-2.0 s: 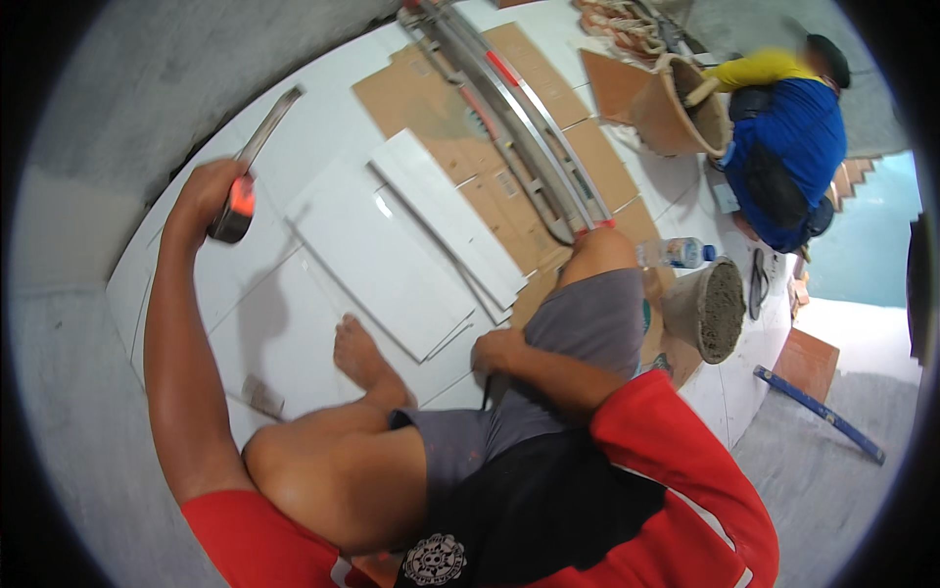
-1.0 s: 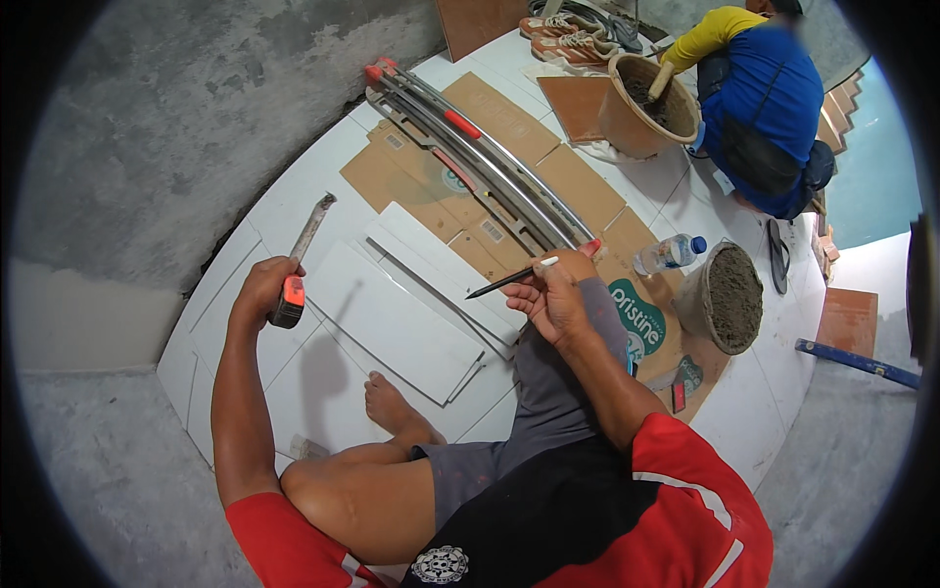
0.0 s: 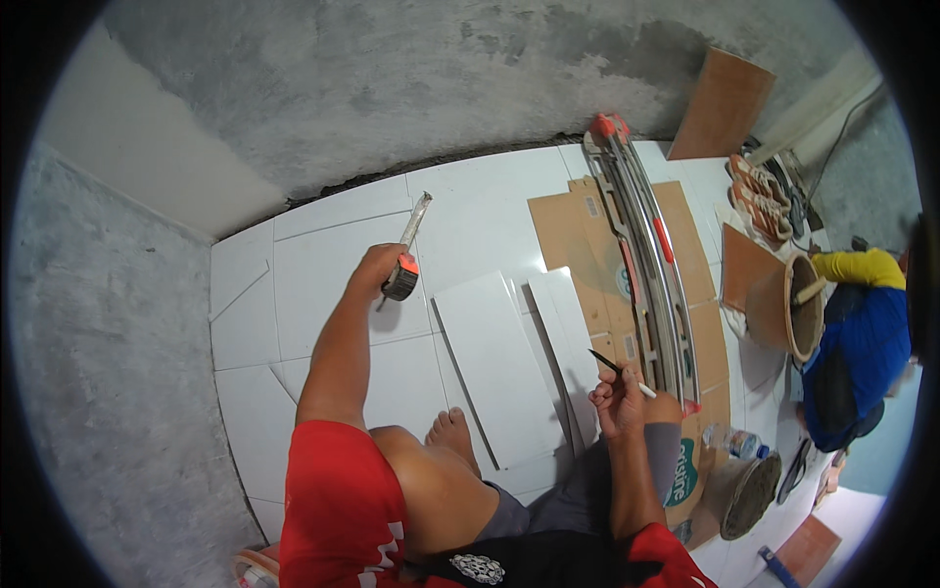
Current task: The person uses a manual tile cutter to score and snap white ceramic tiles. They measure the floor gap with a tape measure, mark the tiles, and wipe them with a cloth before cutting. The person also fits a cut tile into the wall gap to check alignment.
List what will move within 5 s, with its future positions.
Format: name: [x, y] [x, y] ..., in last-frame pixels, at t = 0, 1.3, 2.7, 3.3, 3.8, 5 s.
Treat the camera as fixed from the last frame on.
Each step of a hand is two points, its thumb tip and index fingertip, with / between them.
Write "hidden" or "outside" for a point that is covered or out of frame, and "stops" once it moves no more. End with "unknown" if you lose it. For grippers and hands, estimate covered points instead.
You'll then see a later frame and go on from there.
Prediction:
orange and black tape measure: [401, 276] [423, 222] [422, 228] stops
black and white marker pen: [621, 373] [590, 225] [574, 220] stops
left hand: [405, 247]/[409, 259] [412, 199]/[421, 205] [413, 206]/[418, 215] stops
right hand: [626, 368]/[619, 365] [575, 221]/[580, 218] [557, 225]/[564, 217] stops

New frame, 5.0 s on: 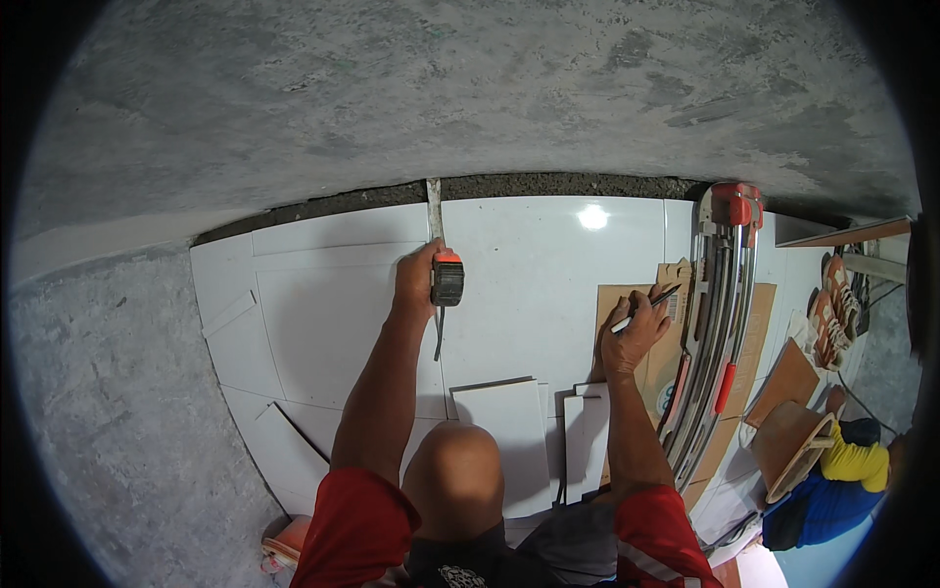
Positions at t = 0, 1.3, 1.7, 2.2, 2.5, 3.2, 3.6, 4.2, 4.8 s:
orange and black tape measure: [446, 278] [445, 278] [446, 275] [439, 261] [460, 286] [644, 266] [645, 266] stops
black and white marker pen: [645, 307] [644, 308] [644, 307] [654, 345] [639, 357] [634, 360] stops
left hand: [437, 240]/[445, 252] [437, 240]/[444, 251] [438, 239]/[446, 248] [431, 228]/[440, 239] [466, 245]/[476, 262] [642, 228]/[648, 242] stops
right hand: [625, 303]/[636, 295] [625, 303]/[636, 295] [624, 305]/[635, 295] [633, 342]/[644, 331] [621, 361]/[633, 349] [616, 364]/[628, 354] stops

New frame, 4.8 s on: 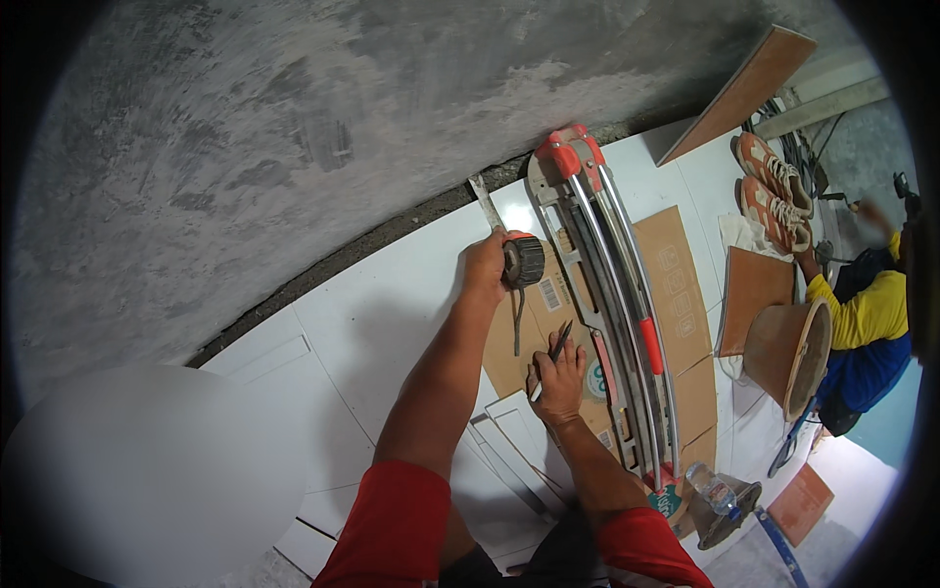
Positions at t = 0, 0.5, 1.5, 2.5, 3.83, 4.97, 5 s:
orange and black tape measure: [523, 260] [526, 259] [532, 257] [396, 495] [435, 543] [433, 522] [420, 514]
black and white marker pen: [552, 359] [552, 359] [556, 359] [564, 361] [561, 477] [588, 519] [586, 519]
narrow white tile strip: [520, 466] [520, 466] [520, 466] [520, 466] [514, 462] [525, 495] [521, 494]
left hand: [501, 226]/[516, 234] [501, 227]/[516, 234] [508, 224]/[523, 232] [412, 459]/[414, 467] [455, 522]/[451, 528] [452, 504]/[449, 511] [438, 492]/[435, 500]
right hand: [534, 371]/[539, 355] [534, 371]/[540, 355] [540, 368]/[545, 354] [549, 366]/[556, 355] [539, 486]/[550, 476] [577, 521]/[579, 510] [576, 521]/[578, 510]

